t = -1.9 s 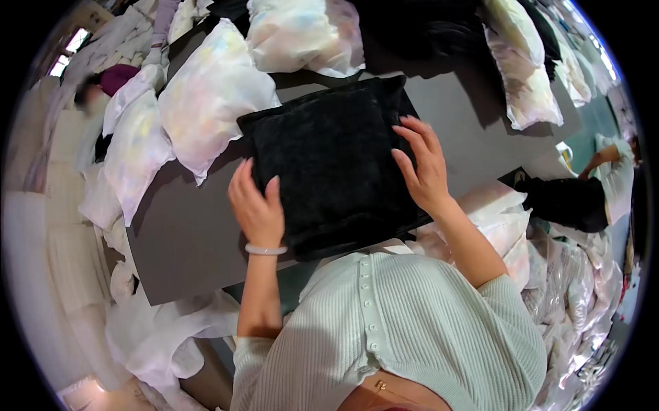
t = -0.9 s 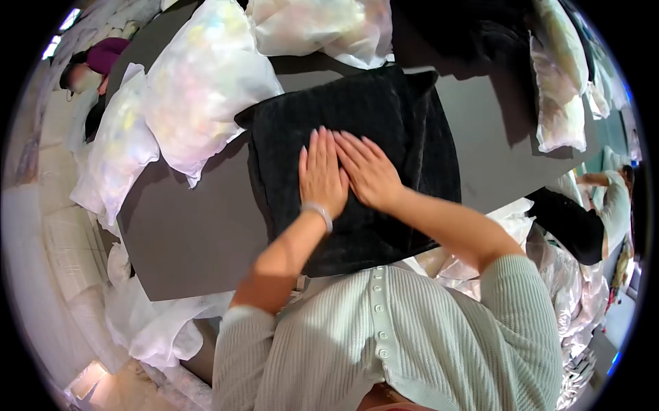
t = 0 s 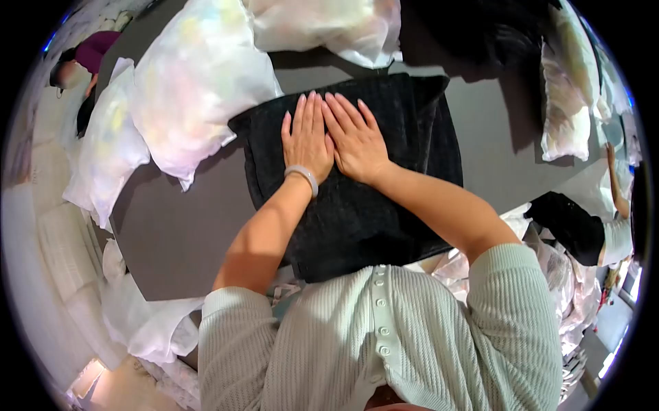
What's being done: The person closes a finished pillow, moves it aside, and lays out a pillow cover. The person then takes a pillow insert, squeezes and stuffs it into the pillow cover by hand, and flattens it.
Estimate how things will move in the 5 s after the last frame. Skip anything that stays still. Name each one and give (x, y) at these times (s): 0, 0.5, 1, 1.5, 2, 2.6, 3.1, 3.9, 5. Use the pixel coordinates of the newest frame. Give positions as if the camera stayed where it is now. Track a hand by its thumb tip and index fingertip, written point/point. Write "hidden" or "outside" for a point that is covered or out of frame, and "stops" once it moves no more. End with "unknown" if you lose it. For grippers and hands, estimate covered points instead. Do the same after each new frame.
black velvet pillow: (342, 170) (343, 190) (349, 202) (359, 197) (362, 211) (363, 205) (359, 205) (350, 195) (339, 203)
left hand: (325, 133)/(319, 98) (333, 153)/(321, 117) (349, 217)/(339, 177) (406, 199)/(403, 159) (407, 207)/(391, 166) (367, 228)/(370, 191) (338, 217)/(328, 177) (339, 179)/(324, 143) (314, 159)/(293, 127)
right hand: (330, 137)/(325, 104) (339, 162)/(333, 126) (365, 225)/(360, 186) (420, 184)/(427, 165) (383, 154)/(391, 112) (363, 209)/(375, 154) (357, 230)/(360, 179) (346, 243)/(338, 206) (347, 165)/(346, 124)

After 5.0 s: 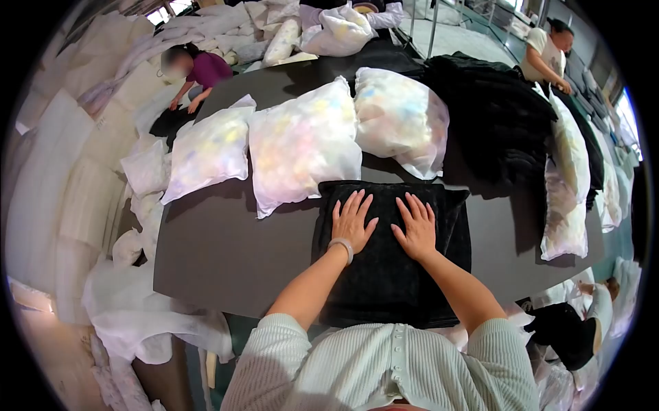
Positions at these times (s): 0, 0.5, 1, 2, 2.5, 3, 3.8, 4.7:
black velvet pillow: (383, 252) (385, 255) (385, 267) (403, 260) (487, 270) (538, 365) (599, 347) hidden
left hand: (374, 221)/(369, 195) (344, 245)/(317, 236) (354, 257)/(334, 226) (322, 261)/(318, 256) (398, 275)/(399, 256) (436, 290)/(440, 280) (446, 290)/(449, 280) (356, 276)/(345, 258)
right hand: (395, 227)/(401, 200) (428, 255)/(436, 253) (417, 258)/(431, 226) (426, 289)/(440, 274) (487, 330)/(500, 309) (510, 393)/(512, 394) (588, 363)/(583, 362) (495, 304)/(489, 302)

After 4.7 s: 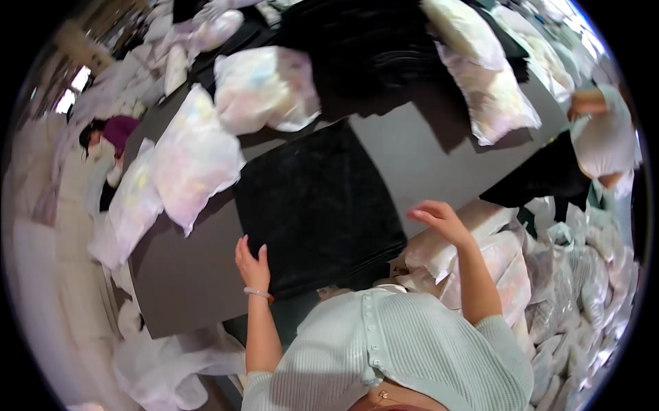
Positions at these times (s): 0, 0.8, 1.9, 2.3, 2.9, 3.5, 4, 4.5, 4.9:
white pillow insert with pastel filling: (196, 156) (196, 156) (274, 186) (290, 190) (291, 184) (280, 191) (298, 190) (311, 200) (307, 197)
left hand: (262, 246)/(245, 236) (263, 250)/(254, 239) (282, 267)/(289, 266) (287, 198)/(278, 173) (293, 182)/(285, 169) (291, 204)/(276, 187) (343, 212)/(340, 186) (236, 229)/(223, 213) (292, 210)/(266, 184)
right hand: (415, 215)/(410, 215) (406, 193)/(405, 184) (349, 147)/(336, 149) (359, 188)/(341, 189) (345, 178)/(322, 174) (345, 175)/(313, 180) (361, 186)/(348, 182) (344, 235)/(326, 239) (297, 223)/(282, 219)

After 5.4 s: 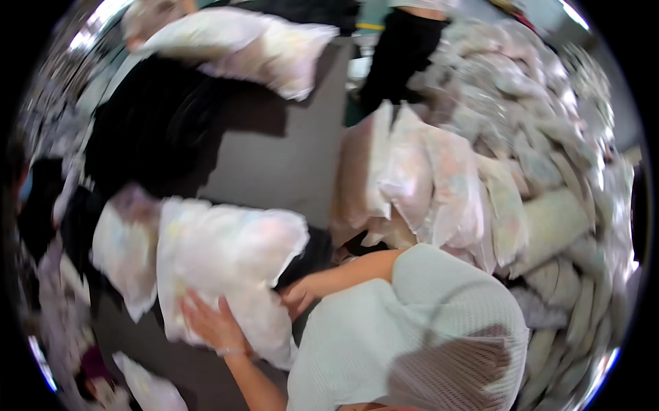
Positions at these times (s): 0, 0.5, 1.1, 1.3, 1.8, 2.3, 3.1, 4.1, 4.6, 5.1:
white pillow insert with pastel filling: (227, 272) (218, 267) (216, 279) (209, 271) (209, 295) (169, 323) (209, 319) (216, 319) (213, 312) (213, 314)
left hand: (221, 298)/(187, 291) (256, 317)/(229, 305) (251, 328)/(244, 324) (248, 295)/(229, 288) (175, 312)/(157, 312) (151, 325)/(152, 311) (216, 320)/(216, 318) (226, 304)/(203, 300) (234, 286)/(202, 276) (229, 293)/(199, 284)
right hand: (273, 310)/(261, 320) (253, 306)/(246, 307) (249, 301)/(246, 300) (259, 311)/(254, 311) (263, 313)/(258, 311) (227, 260)/(218, 276) (278, 304)/(263, 305) (212, 262)/(204, 273) (227, 226)/(209, 253) (226, 269)/(216, 271)

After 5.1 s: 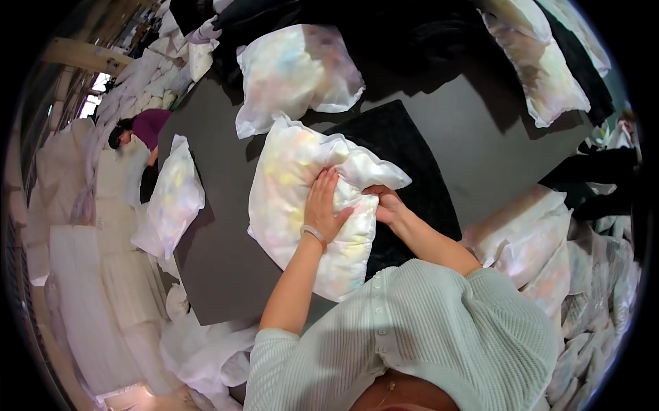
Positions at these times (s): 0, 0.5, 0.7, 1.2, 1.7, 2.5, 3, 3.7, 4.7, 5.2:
white pillow insert with pastel filling: (317, 203) (318, 199) (322, 201) (311, 203) (306, 214) (304, 211) (416, 158) (373, 150) (385, 189) (386, 172)
black velvet pillow cover: (396, 175) (396, 175) (396, 175) (396, 175) (396, 175) (396, 175) (396, 175) (343, 209) (307, 217) (299, 219)
left hand: (351, 205)/(337, 173) (291, 182)/(262, 152) (334, 202)/(313, 180) (326, 205)/(306, 182) (256, 247)/(246, 250) (308, 240)/(274, 204) (416, 262)/(423, 236) (365, 194)/(356, 191) (306, 207)/(303, 201) (318, 223)/(301, 218)
right hand: (365, 182)/(354, 173) (395, 189)/(387, 172) (418, 163)/(425, 138) (313, 196)/(300, 168) (283, 141)/(284, 102) (300, 188)/(291, 151) (424, 139)/(409, 125) (383, 128)/(387, 124) (357, 220)/(334, 219) (323, 203)/(317, 187)

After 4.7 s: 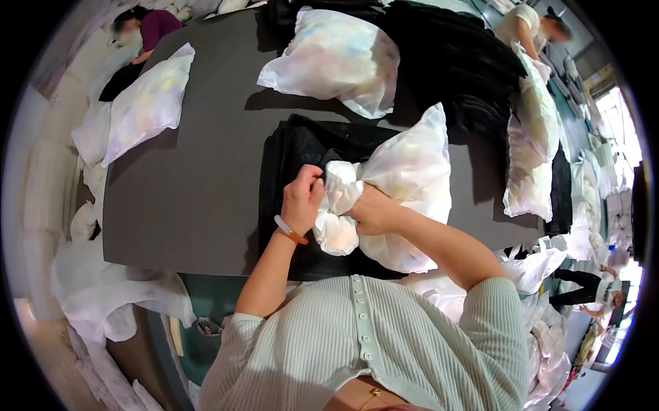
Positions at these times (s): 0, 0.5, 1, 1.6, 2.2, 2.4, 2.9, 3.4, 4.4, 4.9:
white pillow insert with pastel filling: (393, 200) (392, 187) (394, 189) (397, 181) (387, 175) (388, 183) (392, 173) (400, 173) (401, 207) (407, 209)
black velvet pillow cover: (319, 190) (308, 188) (302, 185) (303, 179) (298, 176) (292, 178) (282, 182) (285, 174) (328, 213) (327, 219)
left hand: (320, 180)/(319, 173) (321, 201)/(307, 189) (320, 191)/(319, 184) (343, 179)/(342, 174) (337, 176)/(329, 173) (324, 180)/(319, 177) (339, 188)/(334, 184) (343, 191)/(339, 189) (412, 154)/(426, 100) (418, 191)/(425, 152)
right hand: (352, 216)/(331, 205) (320, 185)/(318, 168) (337, 207)/(330, 191) (328, 166)/(328, 157) (310, 156)/(310, 150) (341, 195)/(345, 192) (342, 221)/(345, 219) (350, 219)/(352, 217) (393, 169)/(399, 148) (416, 243)/(422, 230)

